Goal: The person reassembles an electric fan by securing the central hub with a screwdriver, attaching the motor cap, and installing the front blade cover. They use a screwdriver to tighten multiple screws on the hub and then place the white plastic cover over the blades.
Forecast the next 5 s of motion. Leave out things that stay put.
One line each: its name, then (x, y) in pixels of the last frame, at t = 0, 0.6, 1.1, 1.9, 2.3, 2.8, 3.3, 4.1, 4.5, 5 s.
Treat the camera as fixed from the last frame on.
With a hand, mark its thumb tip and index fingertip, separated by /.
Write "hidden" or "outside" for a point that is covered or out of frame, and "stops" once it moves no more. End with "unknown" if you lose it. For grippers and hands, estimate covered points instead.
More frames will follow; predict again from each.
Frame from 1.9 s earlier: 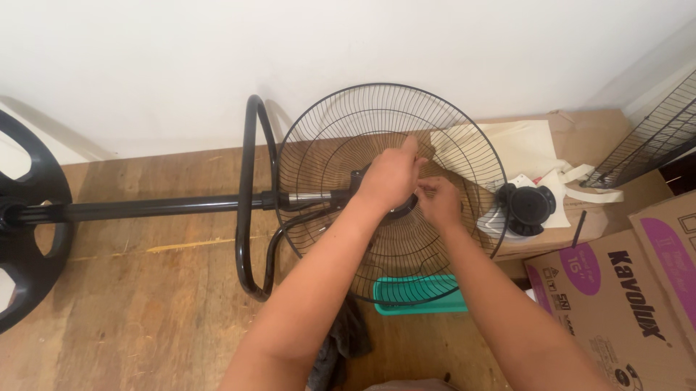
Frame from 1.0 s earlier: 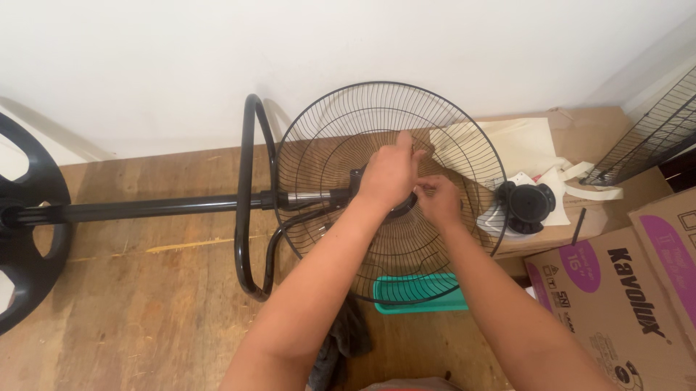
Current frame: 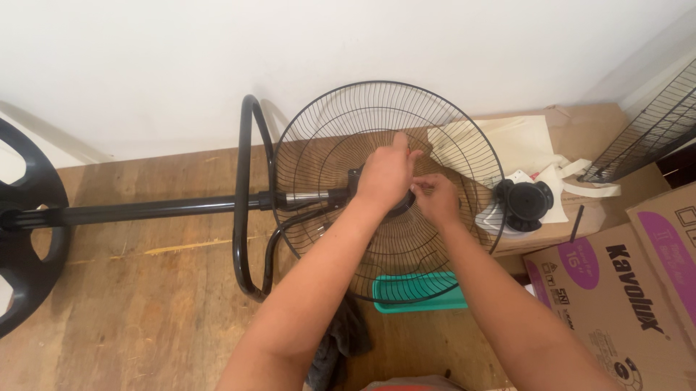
left hand: (420, 153)/(403, 151) (418, 162)/(411, 152) (428, 167)/(416, 149) (422, 170)/(419, 168) (424, 158)/(425, 157) (429, 151)/(428, 152) (411, 179)/(409, 171) (424, 162)/(421, 161) (427, 150)/(421, 149) (425, 150)/(427, 151)

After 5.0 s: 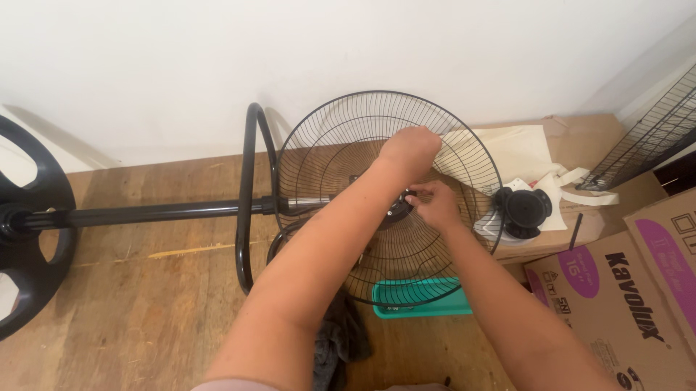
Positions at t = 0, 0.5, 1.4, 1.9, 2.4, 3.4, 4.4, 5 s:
orange-handled screwdriver: hidden hidden (405, 256) (400, 321) (398, 325) (371, 238) (347, 166) (345, 165)
small silver screw: hidden hidden hidden hidden hidden (484, 218) (369, 185) (365, 184)
left hand: (421, 153)/(423, 155) (407, 173)/(408, 170) (398, 281)/(394, 269) (388, 339)/(385, 333) (385, 342)/(381, 335) (363, 260)/(357, 253) (350, 180)/(352, 182) (349, 180)/(351, 181)
right hand: (408, 200)/(412, 189) (408, 200)/(414, 188) (433, 307)/(432, 300) (414, 299)/(418, 292) (415, 296)/(417, 294) (488, 219)/(491, 215) (371, 187)/(372, 183) (367, 185)/(369, 184)

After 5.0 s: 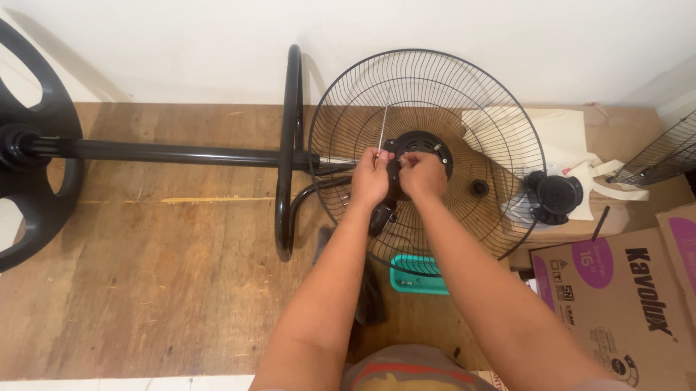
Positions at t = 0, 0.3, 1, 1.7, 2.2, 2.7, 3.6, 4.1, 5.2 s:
orange-handled screwdriver: (382, 136) (384, 135) (372, 133) (403, 124) (403, 125) (410, 130) (404, 149) (401, 159) hidden
left hand: (384, 152)/(385, 154) (385, 152)/(386, 154) (378, 129)/(365, 125) (412, 126)/(397, 123) (411, 126)/(398, 125) (415, 133)/(403, 126) (419, 122)/(417, 123) (406, 123)/(406, 127) (398, 131)/(391, 140)

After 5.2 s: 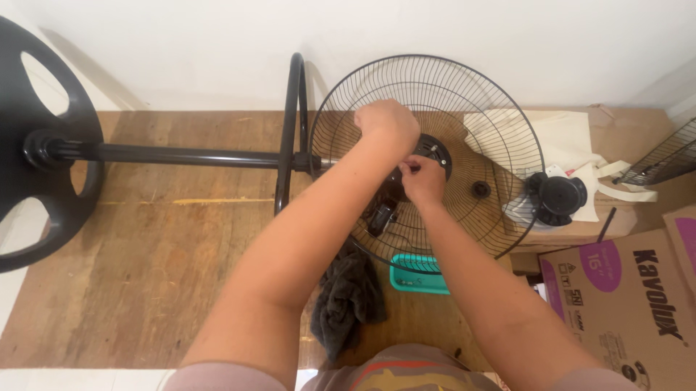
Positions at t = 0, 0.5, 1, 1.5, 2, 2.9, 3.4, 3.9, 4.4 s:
left hand: (398, 130)/(392, 139) (419, 120)/(418, 122) (422, 114)/(419, 118) (412, 130)/(407, 134) (431, 121)/(428, 116) (410, 138)/(408, 140) (417, 142)/(412, 135) (433, 120)/(431, 124) (396, 152)/(396, 142)

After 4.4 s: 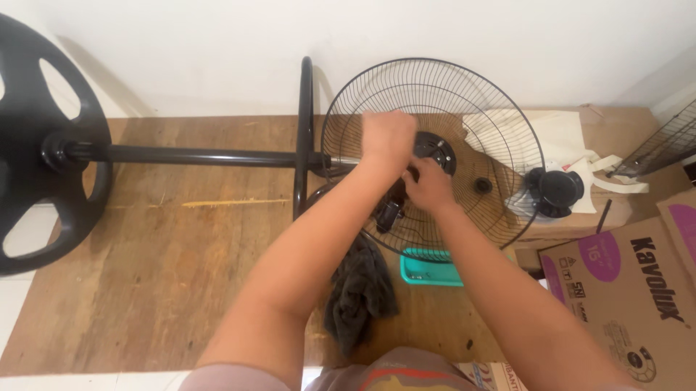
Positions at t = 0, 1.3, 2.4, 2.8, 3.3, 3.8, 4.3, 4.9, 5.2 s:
orange-handled screwdriver: hidden (445, 280) (434, 287) (451, 302) (423, 212) (383, 158) (389, 149) (390, 144) (390, 143)
teal plastic tray: (454, 268) (454, 268) (460, 285) (468, 292) stops
small silver screw: hidden hidden hidden (468, 282) (486, 198) (441, 142) (428, 140) stops
left hand: (400, 152)/(399, 143) (433, 288)/(428, 287) (428, 297)/(421, 296) (445, 311)/(435, 313) (411, 230)/(409, 230) (374, 168)/(366, 164) (381, 153)/(375, 151) (381, 149)/(375, 147) (381, 148)/(375, 145)
right hand: (403, 171)/(407, 157) (441, 278)/(441, 274) (439, 292)/(440, 288) (470, 289)/(466, 281) (497, 202)/(487, 195) (443, 145)/(444, 141) (430, 141)/(431, 140) stops

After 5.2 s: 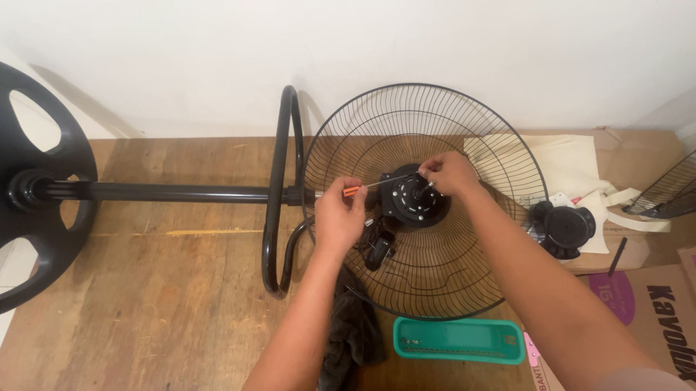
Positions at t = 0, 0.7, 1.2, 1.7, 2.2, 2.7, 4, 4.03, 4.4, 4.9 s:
orange-handled screwdriver: (374, 184) (371, 183) (381, 174) (392, 161) (413, 149) (414, 149) hidden hidden hidden hidden
left hand: (364, 189)/(359, 185) (361, 188)/(356, 183) (375, 176)/(368, 173) (402, 158)/(393, 157) (417, 146)/(408, 147) (417, 147)/(407, 148) (424, 155)/(420, 141) (424, 155)/(420, 141) (423, 155)/(421, 141) (427, 134)/(426, 134)

